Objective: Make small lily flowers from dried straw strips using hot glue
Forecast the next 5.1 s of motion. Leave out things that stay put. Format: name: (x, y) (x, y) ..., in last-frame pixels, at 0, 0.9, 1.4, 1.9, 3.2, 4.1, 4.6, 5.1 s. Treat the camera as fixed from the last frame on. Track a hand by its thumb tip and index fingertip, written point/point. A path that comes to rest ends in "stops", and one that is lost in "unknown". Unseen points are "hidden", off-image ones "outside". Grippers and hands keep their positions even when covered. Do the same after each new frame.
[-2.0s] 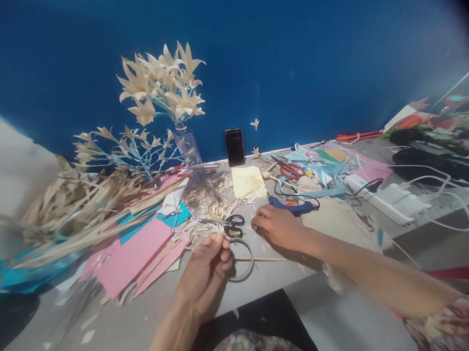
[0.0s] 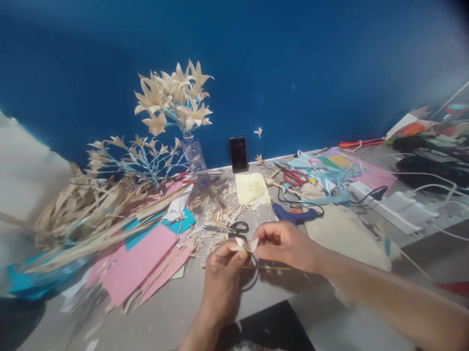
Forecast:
small straw lily flower: (240, 244) (229, 247) (227, 248) (234, 248) (239, 208) stops
blue hot glue gun: (293, 215) (293, 215) (293, 215) (293, 215) (276, 224) (276, 230) (278, 230) (275, 224)
pale straw petal: (253, 245) (245, 249) (239, 250) (243, 249) hidden hidden hidden hidden
left hand: (248, 250)/(247, 256) (239, 256)/(238, 262) (233, 253)/(234, 260) (239, 256)/(240, 260) (244, 214)/(238, 221) (242, 217)/(239, 221) stops
right hand: (254, 253)/(256, 250) (248, 245)/(253, 250) (243, 252)/(244, 254) (249, 254)/(250, 263) (272, 227)/(271, 219) (273, 229)/(273, 224) (274, 230)/(274, 225) (277, 220)/(275, 220)

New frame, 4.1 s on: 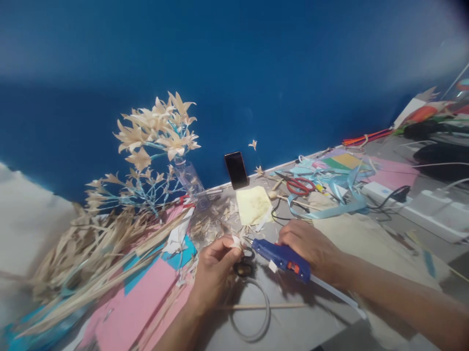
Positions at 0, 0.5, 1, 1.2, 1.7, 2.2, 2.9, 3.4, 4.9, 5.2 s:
small straw lily flower: (238, 240) (239, 239) (237, 241) (237, 239) (240, 248) (236, 252) (244, 252) (243, 253) (244, 255) (245, 251)
blue hot glue gun: (284, 259) (287, 260) (283, 251) (288, 231) (305, 234) stops
left hand: (243, 248)/(240, 252) (243, 249)/(240, 253) (242, 250)/(237, 253) (240, 249)/(236, 254) (238, 249)/(238, 249) (239, 256)/(238, 260) (248, 258)/(248, 267) (248, 259)/(249, 267) (252, 262)/(254, 268) (250, 259)/(250, 266)
right hand: (281, 257)/(281, 250) (282, 258)/(281, 251) (284, 244)/(283, 243) (295, 230)/(290, 227) (251, 264)/(247, 266) (249, 252)/(247, 260) (251, 240)/(250, 246) (248, 246)/(247, 254) (250, 251)/(250, 256) (254, 250)/(251, 250)

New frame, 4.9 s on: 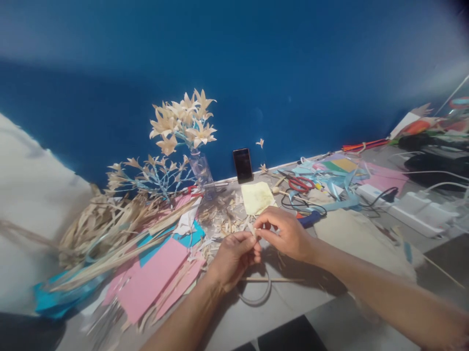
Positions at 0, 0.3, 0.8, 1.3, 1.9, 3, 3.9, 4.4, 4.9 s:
left hand: (259, 237)/(260, 244) (257, 236)/(256, 242) (250, 231)/(251, 238) (252, 234)/(253, 238) (249, 231)/(250, 241) (247, 226)/(246, 236) (254, 232)/(254, 242) (258, 236)/(259, 247) (256, 239)/(256, 244)
right hand: (258, 229)/(258, 232) (261, 228)/(259, 227) (253, 232)/(254, 232) (256, 233)/(257, 232) (252, 234)/(257, 235) (251, 232)/(252, 234) (254, 221)/(259, 233) (253, 228)/(259, 235) (254, 220)/(260, 232)

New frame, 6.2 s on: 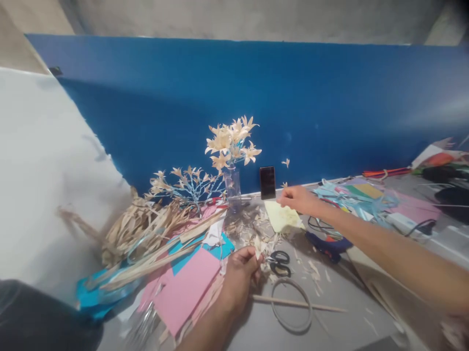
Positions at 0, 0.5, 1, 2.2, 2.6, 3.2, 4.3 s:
small straw lily flower: (259, 248) (252, 240) (240, 233) (292, 284) (282, 270) (289, 276) (285, 272)
pale straw petal: hidden hidden (259, 208) (316, 304) (303, 290) (300, 289) (297, 287)
left hand: (264, 252)/(260, 265) (256, 244)/(252, 256) (247, 238)/(242, 245) (304, 292)/(301, 299) (298, 283)/(297, 289) (294, 279)/(290, 288) (294, 280)/(288, 287)
right hand: (277, 202)/(283, 208) (255, 205)/(256, 201) (260, 206)/(260, 207) (326, 308)/(328, 319) (311, 295)/(314, 310) (308, 294)/(301, 301) (306, 294)/(293, 260)

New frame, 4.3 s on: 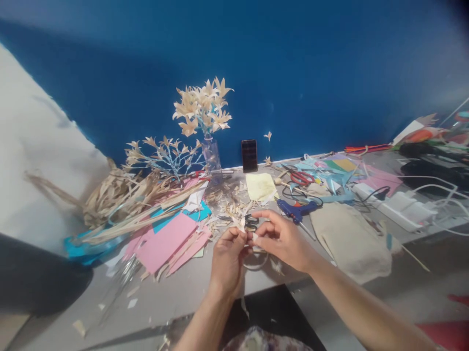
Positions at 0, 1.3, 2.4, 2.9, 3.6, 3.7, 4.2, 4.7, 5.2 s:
small straw lily flower: (243, 226) (244, 190) (240, 195) (241, 196) (241, 195) (241, 195) (241, 195) (253, 200) (264, 208)
blue hot glue gun: (295, 210) (289, 211) (274, 218) (276, 218) (275, 220) (277, 220) (276, 214) (291, 211) hidden
left hand: (248, 231)/(244, 238) (249, 192)/(243, 196) (245, 197)/(239, 200) (246, 197)/(240, 201) (245, 197)/(239, 201) (245, 197)/(239, 201) (245, 197)/(239, 200) (256, 198)/(252, 203) (268, 210)/(265, 212)
right hand: (256, 242)/(252, 218) (300, 209)/(292, 208) (276, 221)/(273, 216) (275, 224)/(275, 219) (274, 228)/(276, 221) (274, 228)/(277, 221) (280, 217)/(280, 217) (297, 205)/(291, 205) (269, 215)/(259, 216)

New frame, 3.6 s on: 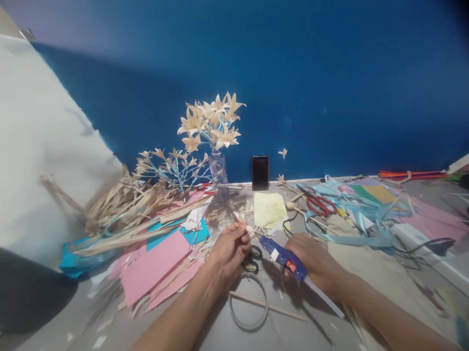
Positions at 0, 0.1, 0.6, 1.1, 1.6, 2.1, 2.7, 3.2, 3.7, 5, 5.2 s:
small straw lily flower: (244, 222) (244, 223) (243, 222) (256, 233) (267, 250) (273, 240) (267, 238) (268, 239) (266, 239) (281, 265) (283, 265)
blue hot glue gun: (284, 258) (286, 259) (285, 252) (305, 255) hidden hidden hidden hidden hidden hidden hidden
left hand: (249, 225)/(241, 229) (248, 226)/(241, 229) (248, 225)/(241, 228) (259, 233)/(254, 237) (273, 255)/(270, 254) (273, 250)/(271, 249) (274, 248)/(273, 256) (277, 251)/(273, 256) (275, 246)/(271, 259) (287, 269)/(281, 267) (285, 268)/(278, 264)
right hand: (280, 270)/(285, 260) (281, 271)/(285, 260) (289, 258)/(289, 256) (313, 248)/(305, 245) (273, 262)/(261, 260) (287, 243)/(286, 247) (278, 239)/(286, 246) (279, 242)/(286, 248) (276, 240)/(280, 244) (281, 262)/(281, 260) (284, 263)/(282, 262)

